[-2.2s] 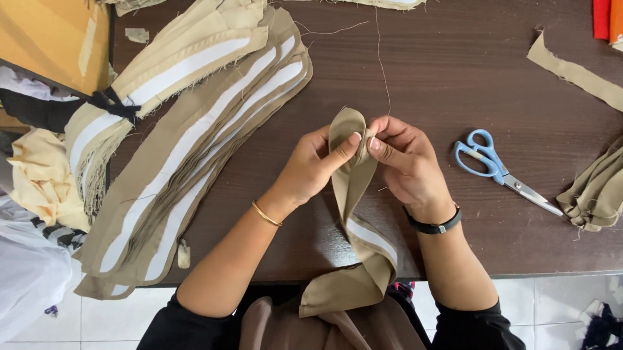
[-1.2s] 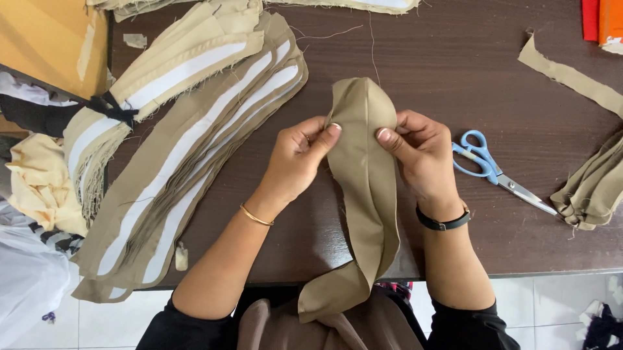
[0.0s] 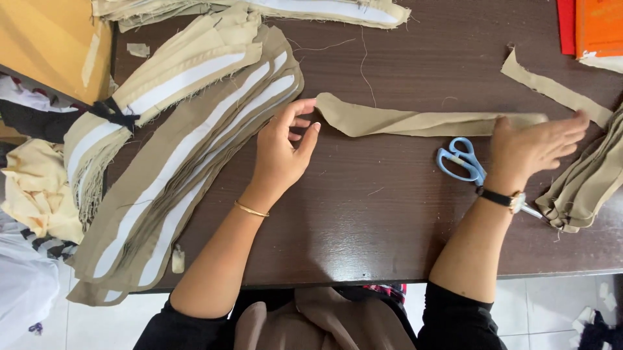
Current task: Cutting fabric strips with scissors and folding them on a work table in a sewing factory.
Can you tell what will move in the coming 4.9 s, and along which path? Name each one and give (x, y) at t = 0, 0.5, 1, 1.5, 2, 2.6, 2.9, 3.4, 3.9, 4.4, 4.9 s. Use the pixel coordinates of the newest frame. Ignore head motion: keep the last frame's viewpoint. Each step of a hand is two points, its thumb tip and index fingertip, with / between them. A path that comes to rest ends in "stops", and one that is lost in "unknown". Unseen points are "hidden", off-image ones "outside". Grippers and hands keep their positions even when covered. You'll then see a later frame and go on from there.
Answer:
khaki fabric collar strip: (438, 123) (436, 129) (414, 142) (426, 138) (423, 140) (369, 172) (371, 185) (367, 187) (362, 185) (364, 189) (348, 184)
left hand: (316, 126)/(314, 104) (332, 130)/(300, 89) (313, 131)/(313, 121) (338, 142)/(340, 142) (340, 144)/(346, 146) (343, 143)/(352, 137) (340, 151)/(342, 145) (343, 151)/(345, 164) (335, 134)/(343, 155) (355, 160)/(364, 162) (340, 142)/(354, 143)
right hand: (507, 129)/(582, 114) (369, 117)/(370, 122) (332, 156)/(354, 142) (343, 171)/(356, 146) (352, 149)/(353, 139) (373, 136)/(361, 142) (368, 136)/(366, 154) (378, 123)/(376, 155) (377, 128)/(374, 161) (377, 125)/(370, 150) (362, 133)/(358, 155)

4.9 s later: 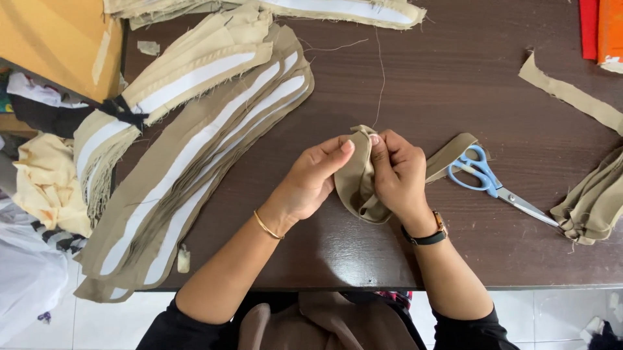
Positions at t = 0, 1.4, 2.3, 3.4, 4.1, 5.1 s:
khaki fabric collar strip: (360, 190) (352, 155) (323, 143) (287, 163) (400, 146) (410, 107)
left hand: (353, 146)/(368, 148) (328, 129)/(326, 117) (235, 95)/(235, 78) (117, 98)/(73, 87) (413, 80)/(425, 27) (372, 172)/(367, 168)
right hand: (376, 137)/(371, 160) (364, 164)/(358, 152) (365, 199)/(368, 141) (471, 226)/(471, 230) (365, 245)/(386, 275) (395, 140)/(394, 148)

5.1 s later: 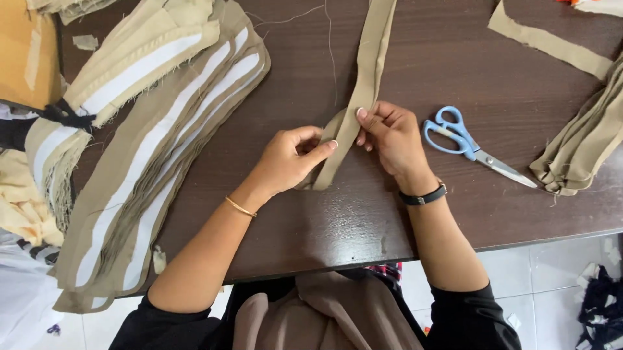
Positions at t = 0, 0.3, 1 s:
khaki fabric collar strip: (368, 73) (363, 86) (359, 98)
left hand: (335, 148)/(332, 144) (339, 155)/(336, 154) (339, 164)/(315, 166)
right hand: (359, 111)/(359, 120) (356, 112)/(359, 124) (352, 117)/(364, 85)

